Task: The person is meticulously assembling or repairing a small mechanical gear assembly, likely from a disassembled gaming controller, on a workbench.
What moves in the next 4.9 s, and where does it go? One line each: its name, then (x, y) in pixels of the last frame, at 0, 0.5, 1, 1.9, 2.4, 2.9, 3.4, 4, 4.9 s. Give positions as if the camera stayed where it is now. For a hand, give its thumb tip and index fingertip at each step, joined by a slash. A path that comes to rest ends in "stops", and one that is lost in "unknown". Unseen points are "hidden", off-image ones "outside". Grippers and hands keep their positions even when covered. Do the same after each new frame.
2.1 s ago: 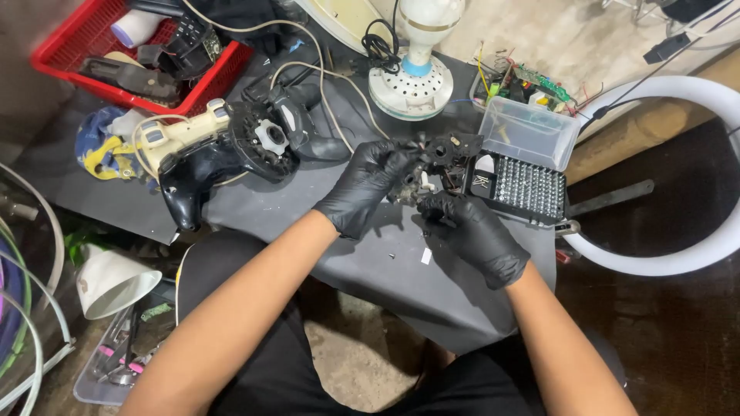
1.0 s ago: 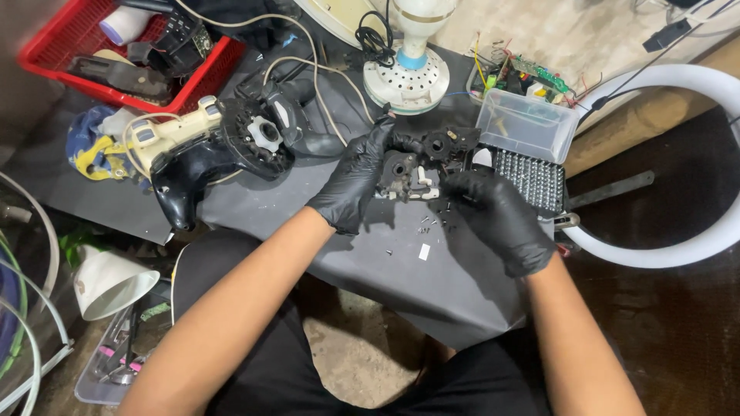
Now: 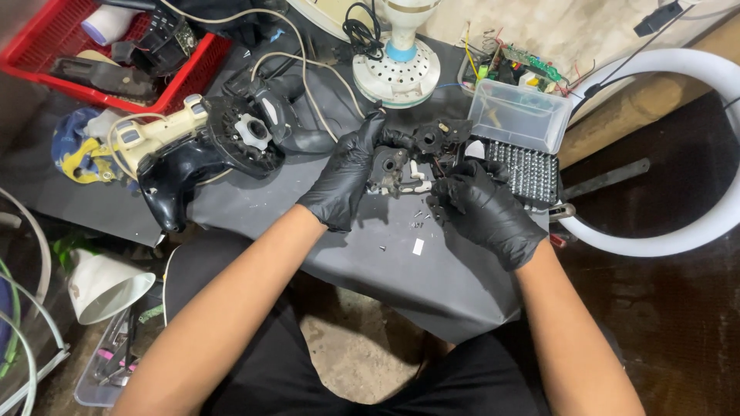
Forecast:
grey plastic gear housing plate: (388, 169) (390, 169) (388, 170) (387, 169) (379, 163) (365, 152) (363, 150) (369, 154) (367, 158)
black motor housing with brass gear: (441, 139) (441, 139) (441, 139) (441, 139) (441, 139) (435, 141) (414, 126) (419, 139) (419, 139)
left hand: (383, 109)/(409, 134) (376, 105)/(402, 131) (371, 106)/(397, 130) (381, 111)/(409, 136) (369, 101)/(398, 128) (345, 75)/(379, 104) (343, 76)/(374, 103) (361, 84)/(393, 120) (359, 86)/(388, 112)
right hand: (439, 203)/(433, 195) (437, 207)/(430, 194) (435, 207)/(431, 192) (433, 208)/(427, 192) (443, 204)/(434, 187) (451, 165)/(450, 144) (397, 147)/(417, 111) (466, 129)/(464, 112) (460, 151)/(461, 138)

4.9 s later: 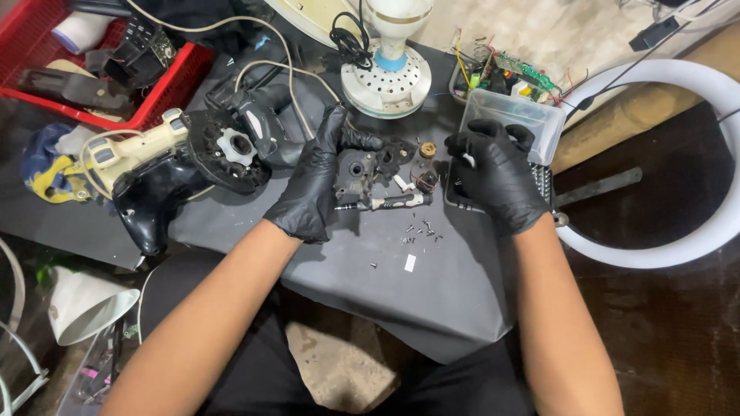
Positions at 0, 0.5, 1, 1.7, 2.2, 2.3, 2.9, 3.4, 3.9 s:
grey plastic gear housing plate: (355, 174) (356, 174) (354, 174) (360, 177) (362, 178) (366, 180) (373, 191) stops
left hand: (345, 101)/(376, 126) (350, 100)/(384, 132) (353, 105)/(387, 133) (343, 110)/(381, 140) (350, 110)/(384, 142) (353, 111)/(382, 141) (372, 124)/(399, 156) (366, 120)/(392, 149) (365, 122)/(390, 153)
right hand: (451, 165)/(452, 153) (444, 189)/(439, 170) (439, 177)/(437, 167) (425, 169)/(434, 136) (409, 167)/(429, 134) (399, 173)/(417, 141) (397, 179)/(401, 160) (415, 174)/(424, 156) (423, 216)/(420, 202)

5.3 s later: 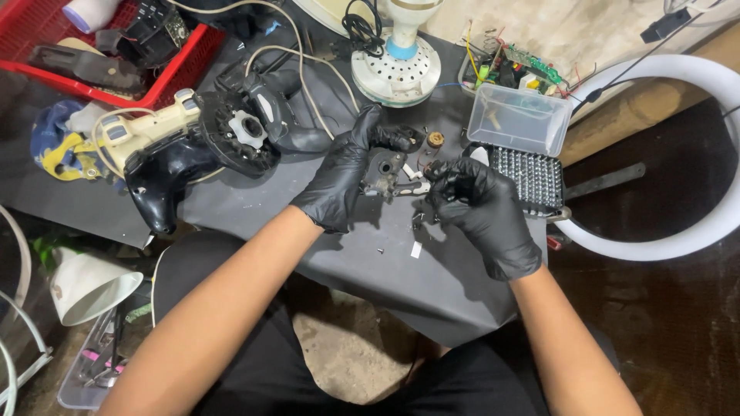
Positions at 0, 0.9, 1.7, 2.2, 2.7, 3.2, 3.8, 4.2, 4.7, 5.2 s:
grey plastic gear housing plate: (384, 172) (391, 181) (391, 185) (390, 185) (392, 185) (389, 179) stops
left hand: (381, 110)/(403, 137) (397, 119)/(421, 146) (401, 120)/(414, 147) (397, 116)/(415, 145) (396, 115)/(417, 145) (386, 110)/(408, 140) (389, 108)/(416, 141) stops
right hand: (426, 199)/(434, 186) (410, 176)/(427, 164) (408, 191)/(412, 180) (404, 185)/(412, 168) (399, 183)/(408, 167) (394, 198)/(400, 195) (379, 198)/(377, 197) (372, 193)/(373, 191) (373, 195)/(374, 190) (381, 197)/(382, 200)

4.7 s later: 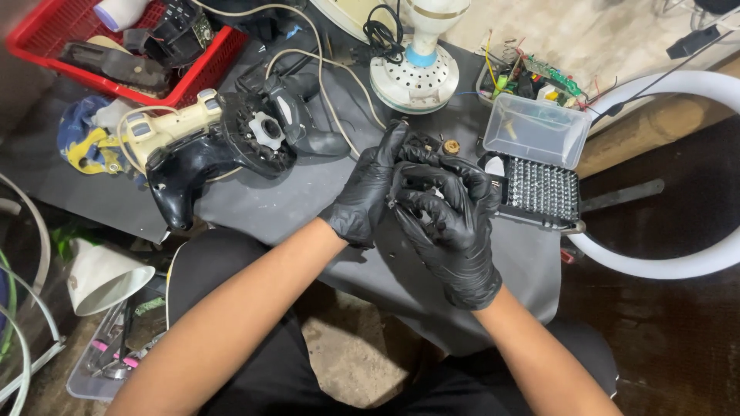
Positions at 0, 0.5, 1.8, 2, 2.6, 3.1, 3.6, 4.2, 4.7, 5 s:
grey plastic gear housing plate: (405, 187) (404, 185) (410, 185) (410, 184) (410, 182) (414, 191) (418, 197) (413, 189) stops
left hand: (410, 117)/(433, 147) (410, 116)/(435, 146) (408, 123)/(430, 154) (405, 121)/(431, 154) (408, 115)/(434, 149) (420, 121)/(439, 158) (433, 128)/(447, 155) (421, 126)/(439, 153) (416, 118)/(439, 150) (420, 119)/(442, 152)
right hand: (391, 201)/(393, 195) (399, 203)/(400, 206) (459, 225)/(457, 218) (455, 217)/(453, 208) (435, 215)/(436, 198) (447, 196)/(463, 177) (445, 187)/(461, 177) (448, 210)/(448, 200) (450, 213)/(444, 206) (458, 215)/(452, 211)

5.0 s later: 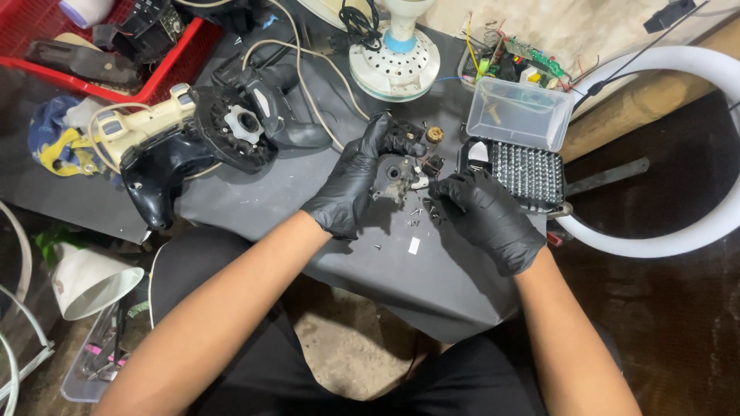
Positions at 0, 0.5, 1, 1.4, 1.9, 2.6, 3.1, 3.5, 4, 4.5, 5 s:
right hand: (442, 203)/(435, 199) (431, 218)/(424, 198) (441, 218)/(431, 194) (424, 211)/(416, 200) (419, 215)/(415, 201) (458, 179)/(472, 150) (466, 164)/(489, 140) (477, 158)/(505, 140) (477, 153)/(503, 139) (439, 185)/(448, 172) (461, 186)/(468, 172)

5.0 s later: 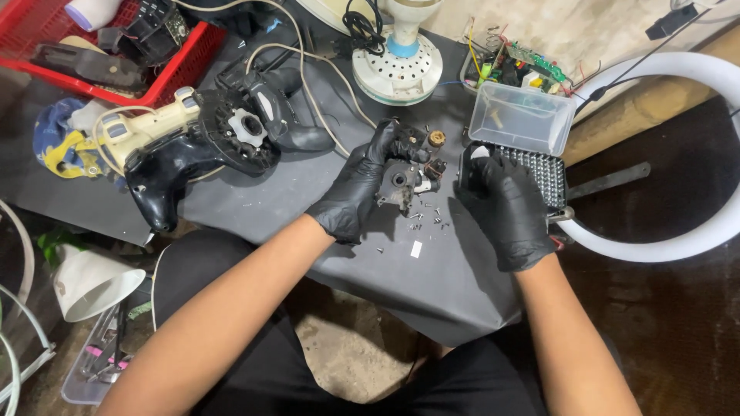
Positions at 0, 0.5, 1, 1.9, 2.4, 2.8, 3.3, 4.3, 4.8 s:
left hand: (401, 115)/(420, 151) (407, 112)/(427, 149) (396, 109)/(420, 143) (396, 114)/(416, 146) (402, 119)/(416, 145) (405, 118)/(416, 143) (410, 119)/(429, 149) (400, 110)/(430, 145) (408, 115)/(433, 144)
right hand: (463, 190)/(471, 176) (470, 179)/(467, 168) (477, 179)/(476, 171) (427, 204)/(433, 192) (419, 193)/(441, 178) (417, 191)/(436, 177) (391, 210)/(403, 198) (394, 209)/(400, 197) (383, 216)/(388, 206)

